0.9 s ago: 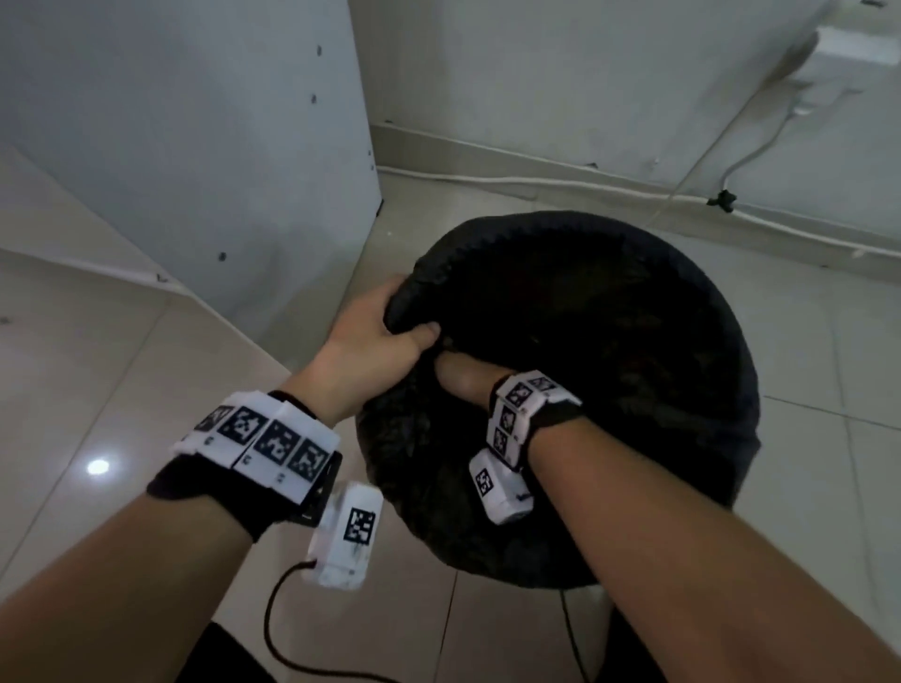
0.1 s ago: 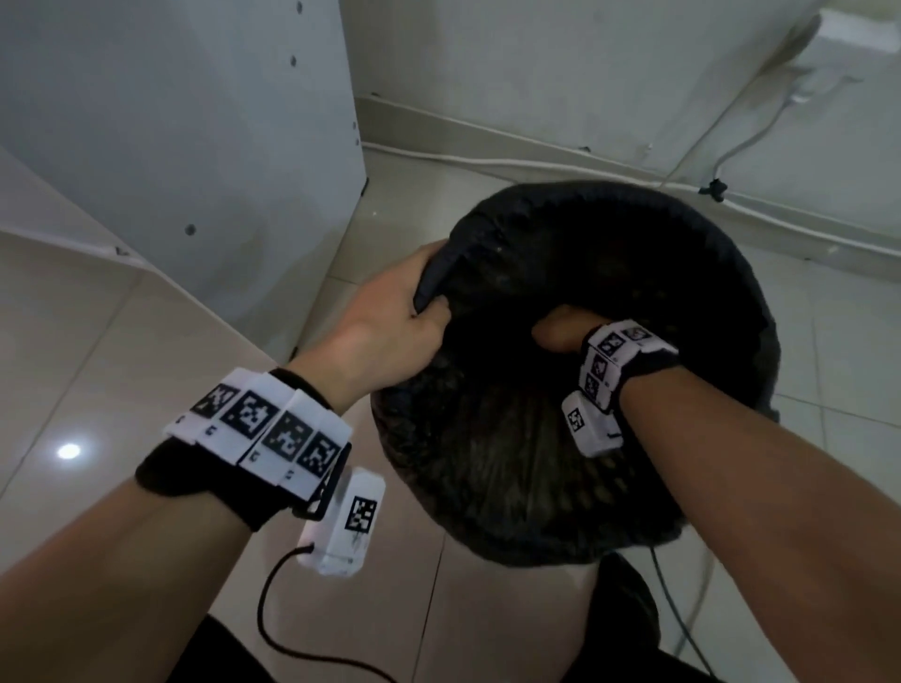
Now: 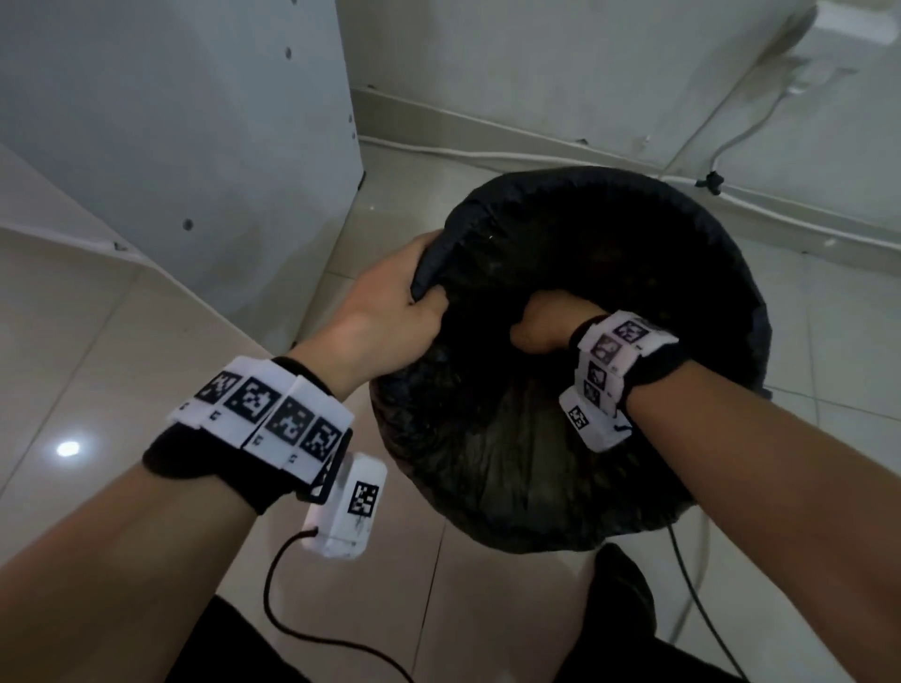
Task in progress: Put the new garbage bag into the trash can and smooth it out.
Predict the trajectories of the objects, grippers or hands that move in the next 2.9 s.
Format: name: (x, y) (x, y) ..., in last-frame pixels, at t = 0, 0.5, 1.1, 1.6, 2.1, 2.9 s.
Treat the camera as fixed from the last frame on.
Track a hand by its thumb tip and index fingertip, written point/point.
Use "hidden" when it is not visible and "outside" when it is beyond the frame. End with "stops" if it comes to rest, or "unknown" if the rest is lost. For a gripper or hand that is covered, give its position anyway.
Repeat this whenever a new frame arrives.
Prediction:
green trash can lined with black garbage bag: (570, 359) (576, 356) (470, 269) (510, 228) (507, 225) (498, 203)
left hand: (445, 287)/(463, 236) (448, 280)/(466, 267) (356, 214)/(332, 173) (332, 268)/(323, 265) (430, 328)/(442, 305) (376, 277)/(402, 251)

